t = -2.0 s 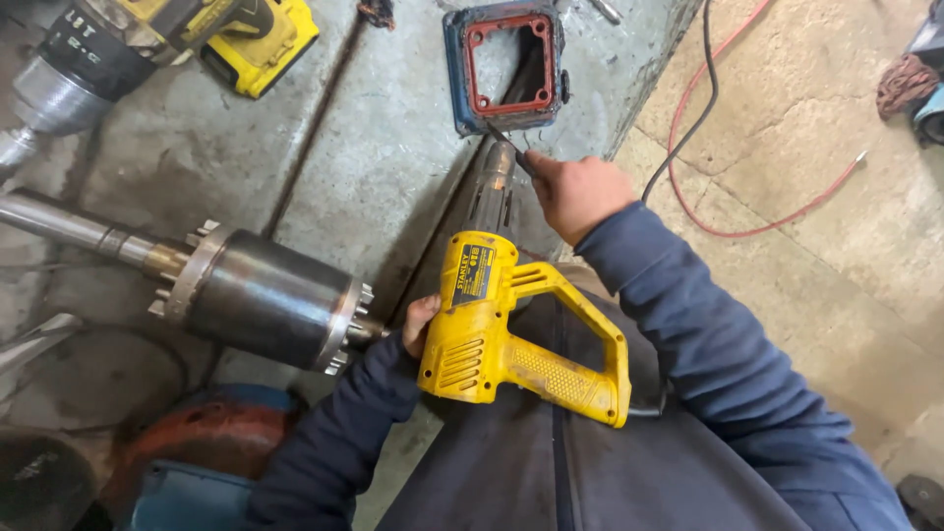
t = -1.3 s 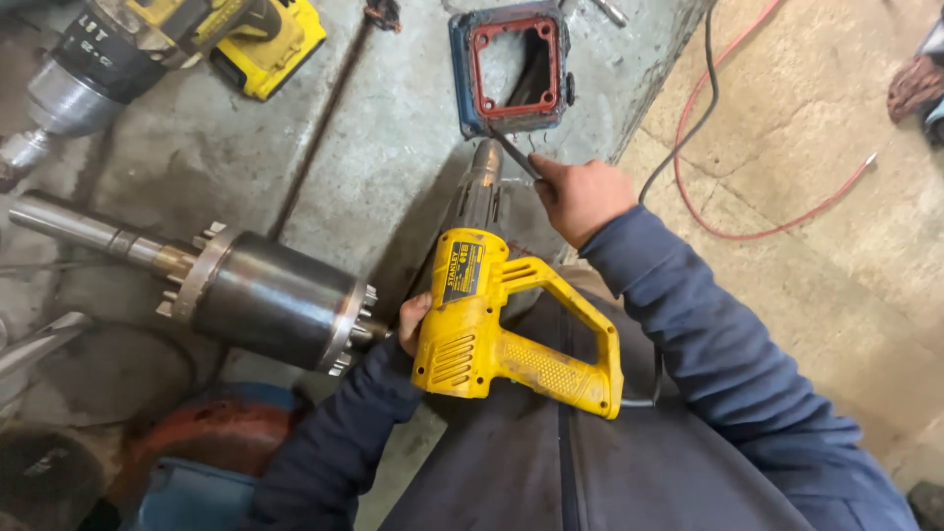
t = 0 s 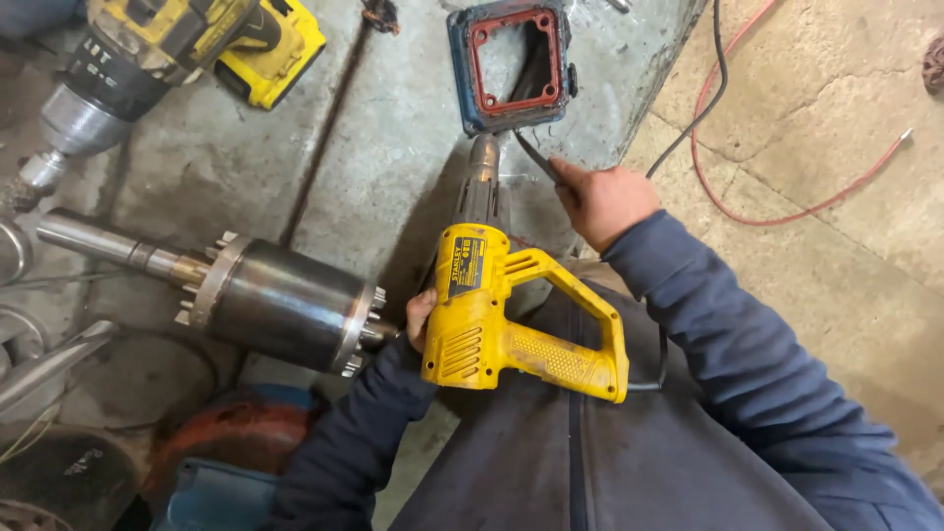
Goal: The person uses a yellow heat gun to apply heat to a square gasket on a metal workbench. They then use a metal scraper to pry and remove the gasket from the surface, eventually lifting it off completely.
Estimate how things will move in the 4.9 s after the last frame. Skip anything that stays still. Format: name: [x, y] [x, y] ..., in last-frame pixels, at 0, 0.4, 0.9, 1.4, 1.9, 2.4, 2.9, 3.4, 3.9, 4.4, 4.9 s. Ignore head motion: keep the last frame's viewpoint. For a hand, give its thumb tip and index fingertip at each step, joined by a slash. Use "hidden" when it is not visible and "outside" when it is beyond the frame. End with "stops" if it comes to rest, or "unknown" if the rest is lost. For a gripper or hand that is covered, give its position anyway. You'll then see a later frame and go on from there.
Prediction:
yellow heat gun: [472, 299] [471, 302] [462, 300] [462, 298] [467, 307] [495, 308] [569, 298] [598, 306] [609, 306] [587, 295] [591, 287]
square blue housing with red gasket: [512, 65] [512, 65] [510, 55] [531, 65] [563, 89] [563, 89] [563, 89] [563, 89] [481, 158] [487, 134] [487, 134]
thin metal scraper: [538, 158] [528, 135] [561, 131] [603, 86] [631, 69] [631, 50] [558, 81] [547, 90] [546, 85] [567, 130] [554, 136]
left hand: [437, 294]/[480, 286] [439, 298]/[480, 293] [423, 294]/[464, 295] [426, 291]/[461, 295] [429, 305]/[464, 305] [453, 319]/[493, 305] [532, 328]/[546, 309] [566, 335]/[583, 301] [575, 328]/[604, 285] [558, 322]/[581, 281] [560, 313]/[583, 280]
right hand: [558, 191]/[550, 164] [560, 170]/[554, 138] [572, 174]/[566, 136] [660, 108]/[630, 78] [669, 100]/[650, 75] [661, 81]/[636, 53] [585, 107]/[560, 92] [592, 110]/[558, 98] [589, 101]/[554, 81] [604, 140]/[574, 120] [603, 145]/[567, 126]

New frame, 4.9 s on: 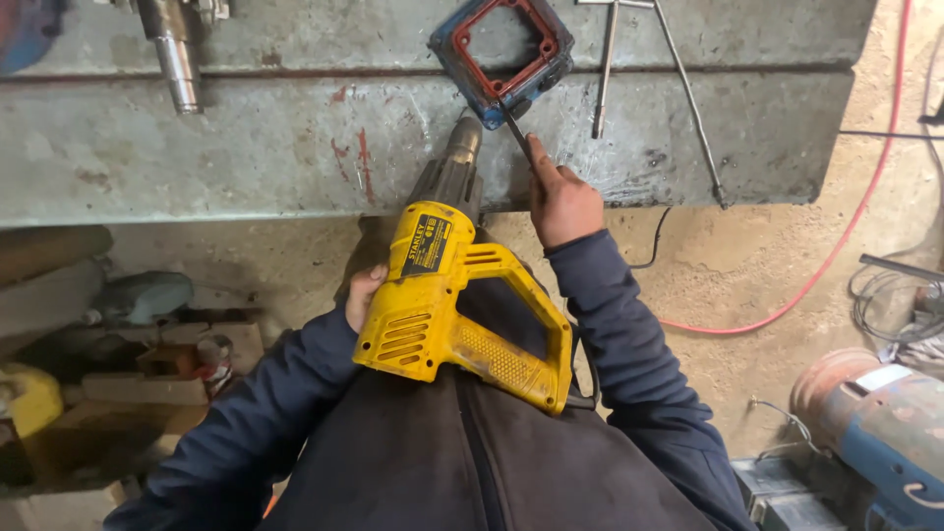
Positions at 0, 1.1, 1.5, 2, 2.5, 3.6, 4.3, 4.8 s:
yellow heat gun: [423, 277] [375, 215] [347, 212] [363, 206] [379, 271] [374, 193] [441, 263] [467, 265]
square blue housing with red gasket: [501, 47] [501, 47] [570, 84] [591, 104] [578, 94] [643, 148] [631, 140] [631, 140]
thin metal scraper: [518, 133] [524, 136] [546, 113] [638, 169] [613, 80] [661, 169] [581, 229] [574, 194]
left hand: [381, 272]/[421, 268] [336, 197]/[382, 221] [314, 187]/[347, 216] [323, 194]/[374, 211] [332, 262]/[374, 257] [345, 171]/[391, 206] [418, 235]/[449, 261] [456, 241]/[482, 254]
right hand: [535, 177]/[532, 133] [524, 185]/[532, 150] [562, 152]/[560, 156] [648, 204]/[650, 185] [631, 114]/[629, 100] [670, 188]/[674, 178] [577, 263]/[582, 251] [563, 227]/[573, 219]

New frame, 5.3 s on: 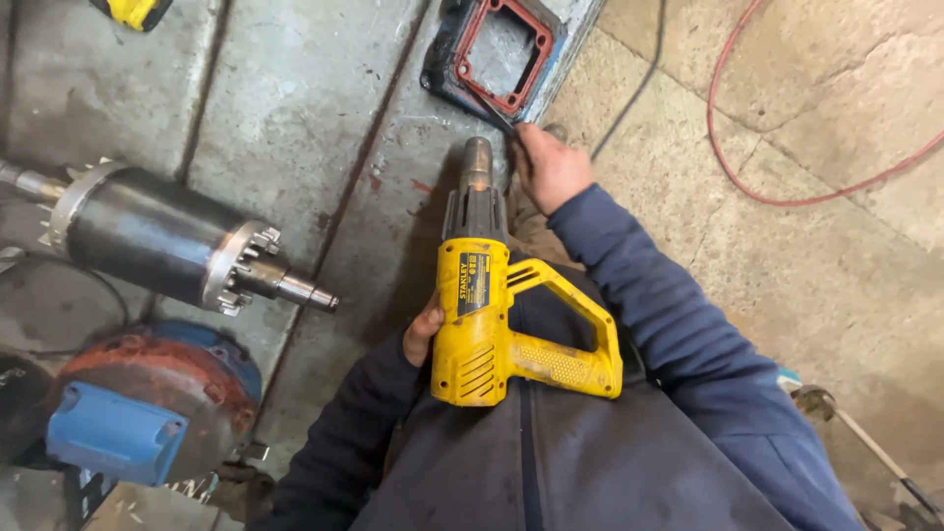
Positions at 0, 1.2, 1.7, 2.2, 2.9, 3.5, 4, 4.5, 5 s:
yellow heat gun: [474, 307] [462, 311] [458, 305] [421, 293] [403, 287] [470, 300] [458, 294] stops
square blue housing with red gasket: [496, 53] [464, 74] [473, 84] [479, 83] [486, 95] stops
thin metal scraper: [496, 115] [474, 120] [468, 95] [466, 37] [467, 40] [461, 45] [486, 37] [493, 35] [498, 34]
left hand: [438, 313]/[473, 280] [429, 325]/[473, 277] [422, 320]/[465, 264] [384, 308]/[438, 255] [362, 301]/[419, 249] [434, 305]/[479, 295] [422, 299]/[473, 285] stops
right hand: [525, 151]/[525, 133] [499, 148]/[493, 128] [506, 94]/[527, 90] [482, 57]/[490, 47] [492, 23]/[467, 28] [490, 26]/[464, 38] [475, 55]/[496, 21] [481, 65]/[504, 30] [492, 54]/[498, 31]

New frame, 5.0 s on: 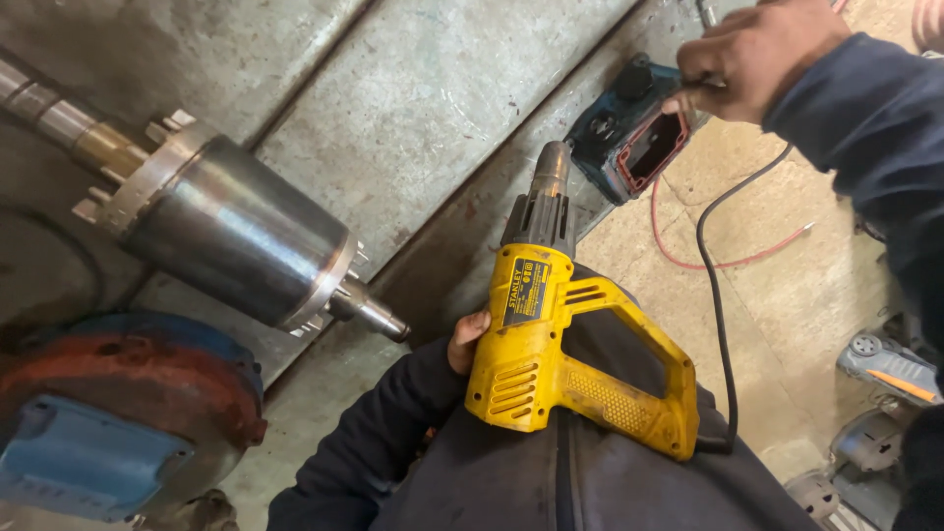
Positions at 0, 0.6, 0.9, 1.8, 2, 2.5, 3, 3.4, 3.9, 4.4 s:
yellow heat gun: [524, 320] [529, 321] [530, 317] [544, 321] stops
square blue housing with red gasket: [631, 128] [639, 128] [641, 124] [622, 126] [623, 133] [634, 149] [638, 140] [646, 118] [641, 127] [641, 127]
thin metal scraper: [693, 84] [693, 85] [702, 84] [625, 141] [633, 137] [633, 131] hidden hidden hidden hidden
right hand: [675, 101]/[692, 79] [669, 110]/[701, 85] [675, 113]/[706, 86] [677, 126]/[670, 96] [679, 115]/[673, 90] [676, 114]/[669, 93] [637, 153]/[654, 141] [624, 138]/[655, 146] [615, 159]/[642, 161] [614, 154]/[639, 155]

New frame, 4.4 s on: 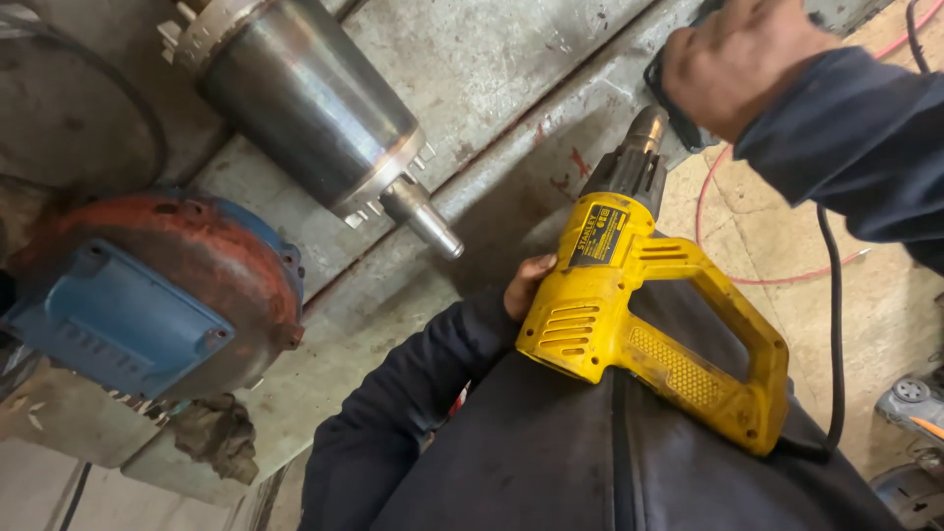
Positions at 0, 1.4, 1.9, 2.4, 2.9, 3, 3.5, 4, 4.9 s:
yellow heat gun: [593, 273] [591, 269] [592, 270] [593, 259] [590, 223] [585, 216] [590, 211] [592, 206] [601, 212]
thin metal scraper: hidden [746, 47] [796, 23] [771, 27] [747, 38] [728, 53] [743, 44] [759, 34] [796, 22]
left hand: [556, 254]/[601, 263] [552, 250]/[597, 261] [557, 248]/[600, 265] [553, 239]/[598, 251] [547, 187]/[600, 210] [546, 187]/[599, 211] [547, 180]/[599, 202] [548, 177]/[601, 199] [557, 183]/[610, 208]
right hand: [712, 54]/[741, 51] [772, 47]/[802, 51] [845, 18]/[874, 38] [831, 19]/[858, 30] [794, 37]/[820, 41] [790, 47]/[816, 47] [739, 59]/[750, 73] [819, 33]/[844, 47] [834, 47]/[858, 41]

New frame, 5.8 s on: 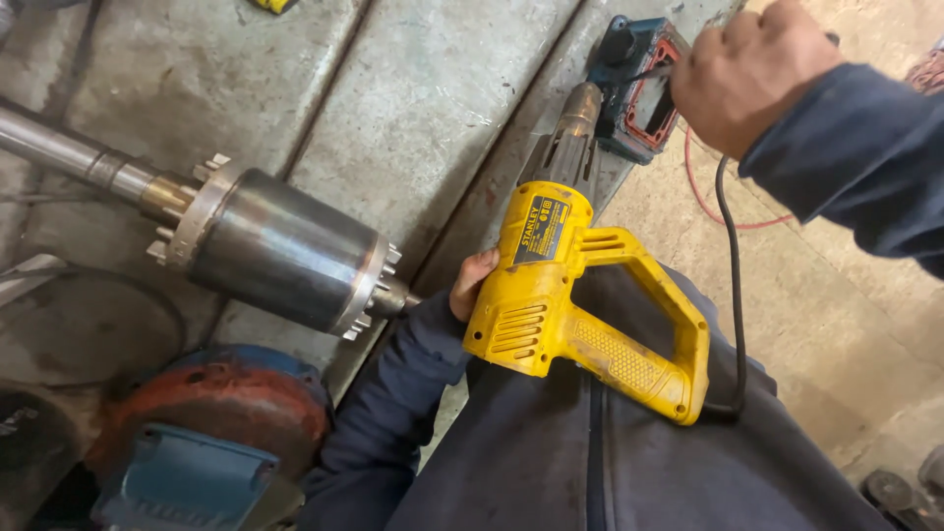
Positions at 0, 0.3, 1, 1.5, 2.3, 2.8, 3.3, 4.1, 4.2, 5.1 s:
yellow heat gun: [535, 265] [540, 264] [541, 265] [540, 264] [536, 261] [535, 262] [531, 283] [673, 315] [685, 308] [689, 318]
thin metal scraper: [649, 74] [662, 78] [669, 55] [681, 39] [703, 22] [735, 71] [730, 81] [725, 93] [724, 94] [746, 5]
left hand: [492, 250]/[544, 255] [495, 251]/[547, 252] [499, 254]/[546, 247] [498, 252]/[546, 245] [494, 250]/[544, 244] [492, 253]/[542, 255] [485, 276]/[527, 276] [634, 330]/[668, 299] [648, 325]/[680, 292] [653, 332]/[688, 297]
right hand: [718, 91]/[741, 52] [718, 86]/[742, 48] [715, 68]/[742, 49] [734, 67]/[749, 36] [774, 30]/[787, 16] [777, 70]/[796, 65] unknown

